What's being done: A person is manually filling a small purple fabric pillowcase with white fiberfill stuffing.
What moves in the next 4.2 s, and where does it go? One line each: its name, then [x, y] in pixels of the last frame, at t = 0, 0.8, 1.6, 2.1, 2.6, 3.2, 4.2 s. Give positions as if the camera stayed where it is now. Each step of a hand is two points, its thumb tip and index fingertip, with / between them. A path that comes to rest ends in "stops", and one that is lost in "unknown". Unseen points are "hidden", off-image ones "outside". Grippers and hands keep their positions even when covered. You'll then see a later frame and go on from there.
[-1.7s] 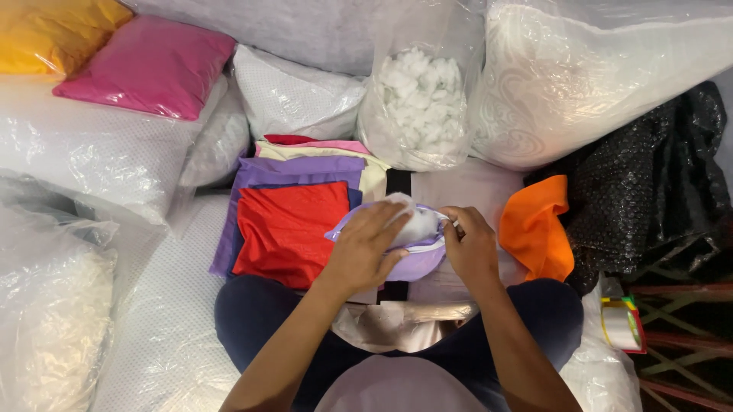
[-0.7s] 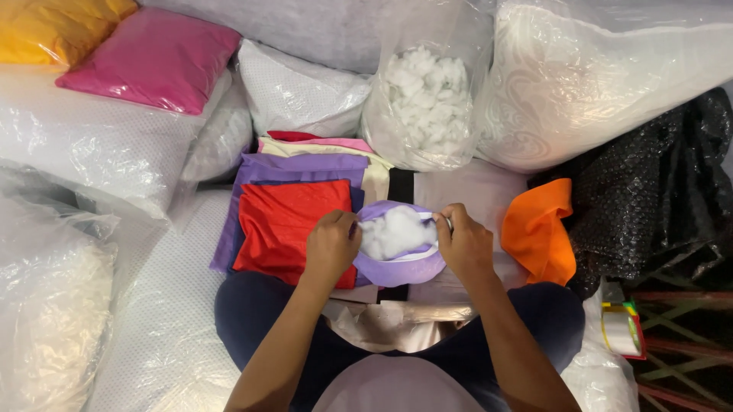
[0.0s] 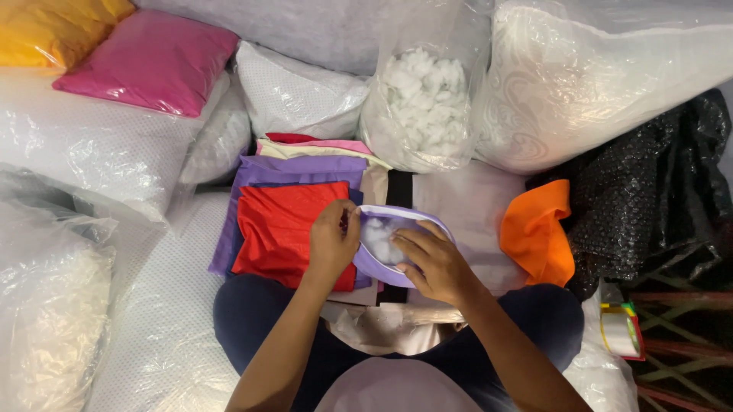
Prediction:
small purple pillowcase: [395, 248] [406, 234] [409, 195] [405, 197] [410, 207] [399, 227] [395, 230]
handful of white fiberfill: hidden hidden hidden [441, 125] [475, 95] [385, 184] [388, 194]
left hand: [359, 212]/[356, 211] [367, 198]/[363, 193] [372, 165]/[369, 157] [371, 181]/[369, 155] [375, 186]/[377, 165] [384, 203]/[374, 168] [373, 208]/[377, 188]
right hand: [398, 262]/[390, 240] [447, 209]/[450, 203] [429, 146]/[434, 133] [444, 128]/[440, 117] [477, 82]/[486, 71] [403, 201]/[393, 180] [399, 208]/[398, 168]

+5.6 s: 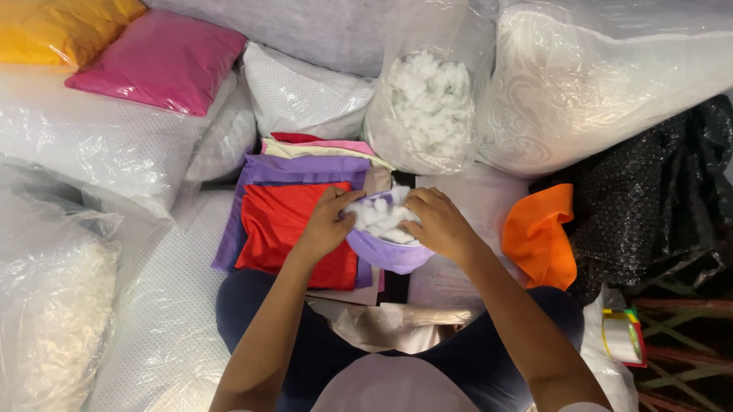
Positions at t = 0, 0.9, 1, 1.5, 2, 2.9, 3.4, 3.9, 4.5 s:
small purple pillowcase: [389, 237] [390, 239] [391, 239] [393, 237] [395, 238] [395, 231] [400, 219] [404, 213] [403, 213]
handful of white fiberfill: [381, 216] [386, 213] [389, 210] [385, 209] [388, 215] [393, 211] [401, 189] stops
left hand: [351, 218]/[363, 195] [362, 218]/[362, 203] [366, 215]/[366, 197] [373, 222]/[362, 199] [371, 228]/[366, 203] [379, 224]/[362, 180] [377, 204]/[367, 161] [362, 184]/[352, 175] [351, 192]/[353, 186]
right hand: [405, 226]/[403, 209] [411, 225]/[407, 203] [406, 217]/[404, 183] [421, 226]/[395, 210] [408, 220]/[389, 196] [413, 221]/[432, 201] [439, 200]/[446, 189] [446, 197]/[453, 181] [450, 203]/[453, 192]

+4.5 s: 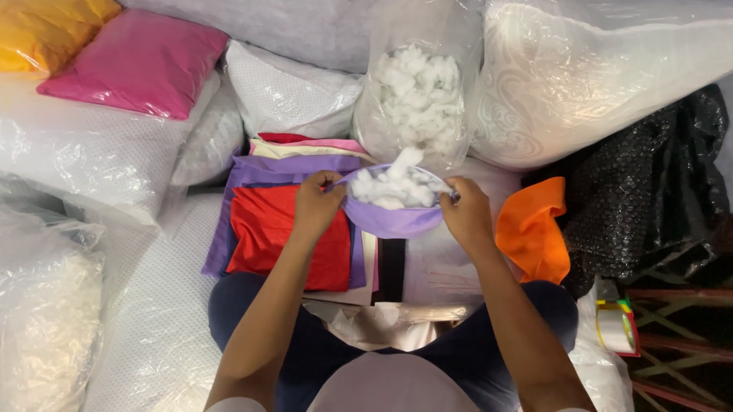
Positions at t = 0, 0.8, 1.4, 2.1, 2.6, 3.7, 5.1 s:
small purple pillowcase: [394, 207] [399, 211] [392, 222] [385, 220] [386, 224] [374, 234] [387, 235]
handful of white fiberfill: [394, 184] [397, 192] [393, 205] hidden hidden hidden hidden
left hand: [341, 187]/[343, 181] [347, 196]/[347, 190] [347, 194]/[348, 194] [344, 192]/[347, 193] [334, 180]/[337, 181] [344, 205]/[350, 185] [346, 208]/[369, 208]
right hand: [442, 196]/[445, 185] [446, 200]/[450, 191] [407, 215]/[433, 170] [387, 236]/[395, 200] [433, 208]/[432, 205] [411, 227]/[408, 204] [421, 224]/[399, 220]

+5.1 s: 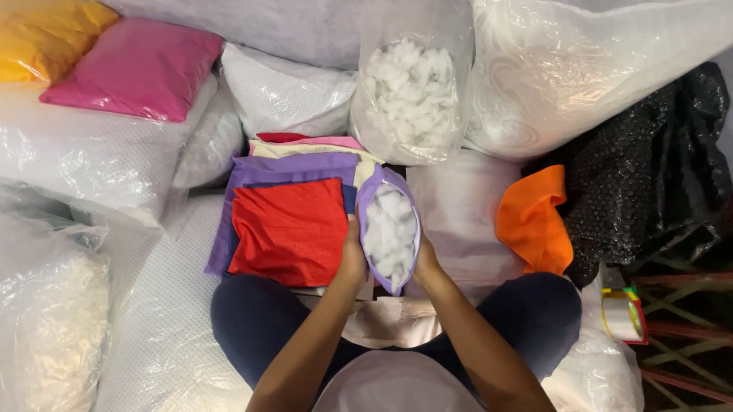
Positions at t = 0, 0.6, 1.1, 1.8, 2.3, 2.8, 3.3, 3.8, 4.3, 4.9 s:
small purple pillowcase: [388, 229] [378, 223] [378, 226] [392, 218] [396, 213] [398, 216] [387, 220] [361, 221] [384, 228] [391, 230]
left hand: [346, 203]/[369, 203] [342, 209]/[348, 192] [339, 202]/[351, 187] [390, 203]/[362, 179] [375, 196]/[378, 194] [342, 198]/[351, 188] [336, 211]/[353, 198] [312, 208]/[330, 205] [348, 208]/[333, 194] [359, 214]/[341, 190]
right hand: [422, 217]/[401, 213] [403, 200]/[407, 203] [414, 204]/[401, 191] [394, 211]/[409, 179] [379, 217]/[383, 192] [429, 205]/[437, 186] [364, 231]/[374, 196] [380, 226]/[388, 198] [397, 227]/[405, 200] [385, 240]/[386, 213]

